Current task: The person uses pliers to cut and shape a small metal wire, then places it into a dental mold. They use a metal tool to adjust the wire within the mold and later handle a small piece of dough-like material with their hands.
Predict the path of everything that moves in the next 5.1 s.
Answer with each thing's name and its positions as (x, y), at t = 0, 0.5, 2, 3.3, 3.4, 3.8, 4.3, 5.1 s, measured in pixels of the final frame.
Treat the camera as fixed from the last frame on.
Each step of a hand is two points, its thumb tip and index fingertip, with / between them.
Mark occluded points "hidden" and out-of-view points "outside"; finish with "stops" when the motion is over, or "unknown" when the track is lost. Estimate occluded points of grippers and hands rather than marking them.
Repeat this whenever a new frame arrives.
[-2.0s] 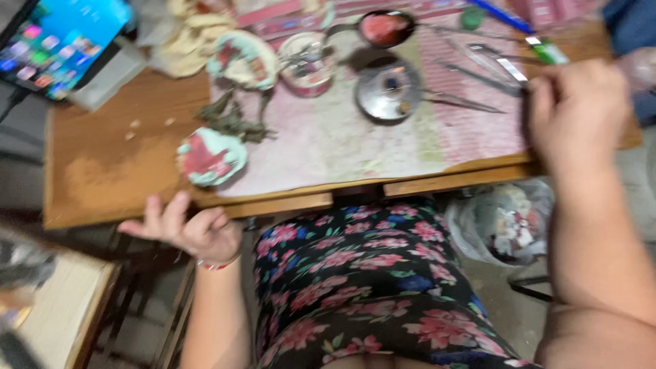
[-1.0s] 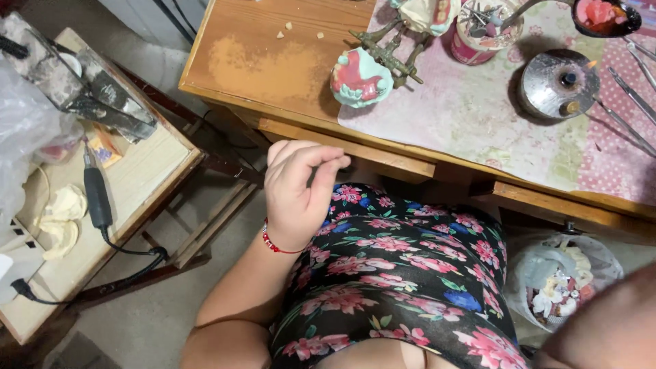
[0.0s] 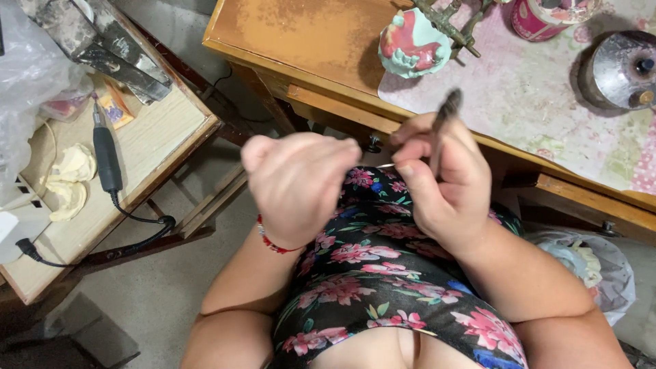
steel pliers: (443, 125) (418, 173) (401, 176) (406, 189) (406, 191) (402, 190) (405, 188) (403, 197)
small metal wire: (383, 166) (384, 180) (382, 168) (389, 181) (389, 184) (389, 183) (393, 187) (389, 191)
left hand: (341, 157)/(358, 155) (388, 184)/(370, 180) (378, 171)/(371, 168) (386, 187)/(383, 183) (387, 190)/(383, 187) (382, 190)/(381, 190) (387, 191)/(388, 191) (383, 196)/(382, 196)
right hand: (404, 158)/(398, 161) (391, 180)/(392, 172) (409, 176)/(388, 192) (398, 189)/(391, 204) (396, 189)/(391, 211) (391, 188)/(386, 209) (399, 178)/(407, 194) (399, 188)/(393, 212)

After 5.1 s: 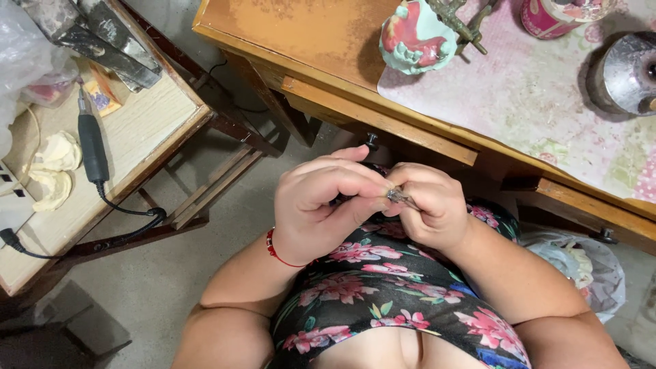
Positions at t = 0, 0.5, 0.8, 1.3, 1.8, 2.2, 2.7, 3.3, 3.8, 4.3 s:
steel pliers: (402, 198) (428, 168) (424, 173) (402, 237) (425, 171) (400, 189) (397, 189) (397, 189) (398, 190) (396, 185)
small metal wire: (388, 193) (383, 180) (389, 194) (386, 202) (366, 175) (367, 172) (366, 168) stops
left hand: (382, 198)/(381, 197) (370, 196)/(379, 193) (385, 197)/(387, 199) (383, 206)/(381, 199) (370, 178)/(356, 177) (368, 175)/(358, 177) (367, 169)/(361, 172) (368, 170)/(362, 174) (368, 171)/(360, 174) (366, 172)/(370, 158)
right hand: (399, 188)/(391, 213) (392, 202)/(387, 192) (386, 199)/(394, 192) (389, 215)/(394, 209) (399, 203)/(399, 199) (410, 238)/(368, 203) (407, 233)/(366, 204) (407, 223)/(372, 207) (409, 212)/(379, 207) (405, 203)/(382, 205)

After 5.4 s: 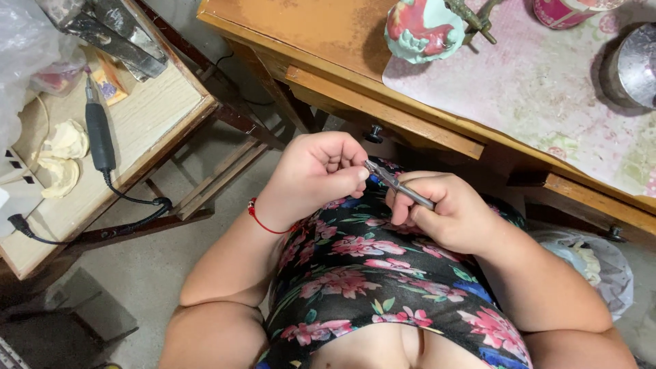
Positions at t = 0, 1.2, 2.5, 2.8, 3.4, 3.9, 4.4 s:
steel pliers: (398, 187) (556, 96) (640, 74) stops
small metal wire: (366, 167) (432, 136) (420, 130) (428, 117) (457, 31) (438, 34) (437, 27)
left hand: (366, 176)/(368, 174) (424, 143)/(425, 136) (418, 137)/(413, 133) (423, 123)/(413, 120) (412, 51)/(395, 30) (426, 49)/(421, 14) (426, 46)/(421, 21)
right hand: (408, 214)/(395, 224) (546, 111)/(570, 117) (433, 145)/(427, 128) (448, 124)/(429, 118) (466, 10)/(463, 23) (445, 13)/(444, 25) (442, 13)/(442, 17)

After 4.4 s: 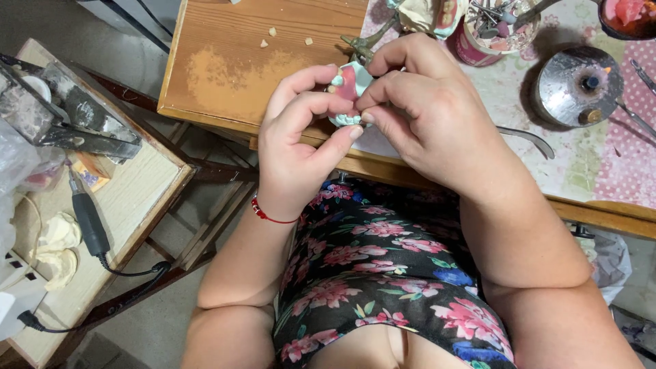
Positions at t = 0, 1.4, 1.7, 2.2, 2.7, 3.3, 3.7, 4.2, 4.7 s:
steel pliers: (527, 137) (527, 137) (527, 137) (527, 137) (527, 137) (527, 137) (527, 137) (495, 136) (610, 205)
small metal wire: (361, 115) (378, 107) (378, 107) (377, 109) (382, 110) (420, 169) (431, 211) (417, 204) (404, 206)
left hand: (358, 125)/(348, 108) (359, 122)/(347, 112) (358, 123)/(348, 113) (353, 114)/(355, 114) (362, 116)/(363, 119) (402, 183)/(402, 182) (425, 213)/(407, 214) (415, 206)/(406, 207) (400, 205)/(394, 210)
right hand: (362, 104)/(363, 106) (397, 82)/(380, 78) (388, 106)/(373, 95) (384, 102)/(376, 89) (395, 102)/(383, 96) (436, 159)/(438, 163) (440, 225)/(440, 211) (500, 160)/(516, 155) (584, 232)/(553, 235)

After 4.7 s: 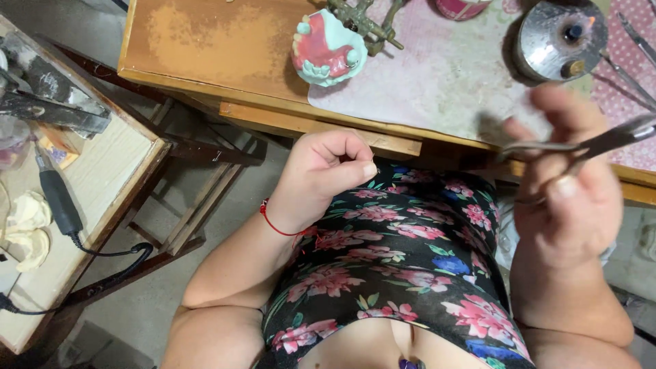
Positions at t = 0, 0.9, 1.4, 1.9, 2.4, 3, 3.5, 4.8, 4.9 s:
steel pliers: (584, 149) (393, 185) (396, 186) (401, 184) (405, 185) (408, 183) (415, 182) (410, 188) (410, 189)
small metal wire: (377, 169) (363, 183) (364, 184) (366, 184) (370, 184) (371, 182) (378, 181) (375, 187) (375, 187)
left hand: (374, 168)/(367, 173) (363, 190)/(353, 200) (364, 190)/(354, 200) (368, 189)/(357, 198) (371, 189)/(360, 197) (373, 187)/(361, 195) (377, 188)/(367, 195) (380, 198)/(365, 207) (380, 197)/(364, 207)
right hand: (559, 184)/(529, 193) (418, 181)/(410, 184) (416, 184)/(412, 185) (425, 181)/(414, 186) (430, 182)/(418, 188) (434, 181)/(418, 187) (444, 181)/(436, 192) (438, 180)/(433, 183) (437, 181)/(433, 184)

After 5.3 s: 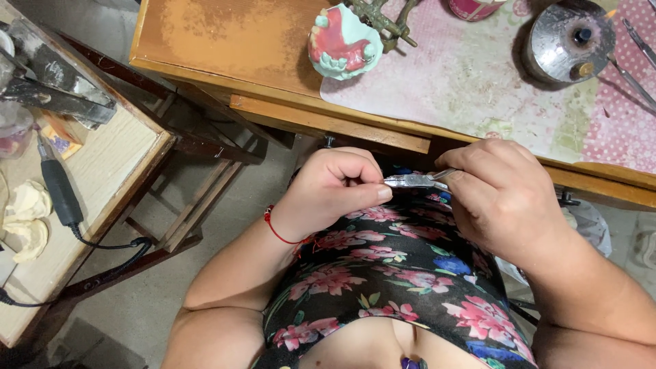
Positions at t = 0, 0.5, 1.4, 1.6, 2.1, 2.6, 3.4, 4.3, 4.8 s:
steel pliers: (424, 181) (427, 189) (445, 204) (456, 190) (494, 188) (636, 127) (620, 140) (654, 114) (654, 114)
small metal wire: (385, 181) (390, 186) (409, 191) (419, 162) (434, 164) (467, 170) (468, 169) (318, 81) (324, 88)
green and pink dental mold on articulator: (345, 43) (345, 43) (345, 43) (345, 43) (345, 43) (345, 43) (345, 43) (350, 42) (368, 58)
metal tweezers: (632, 83) (632, 83) (632, 83) (632, 83) (632, 83) (632, 83) (632, 83) (642, 64) outside
left hand: (392, 191)/(374, 201) (394, 194)/(379, 204) (413, 202)/(400, 192) (409, 170)/(408, 160) (436, 174)/(424, 169) (461, 182)/(458, 175) (465, 166)/(453, 165) (317, 83)/(313, 88) (323, 90)/(320, 96)
right hand: (447, 177)/(444, 181) (451, 196)/(455, 200) (470, 234)/(483, 251) (454, 227)/(478, 238) (491, 225)/(467, 226) (632, 142)/(636, 149) (604, 158)/(620, 150) outside/(653, 65) (653, 91)/outside

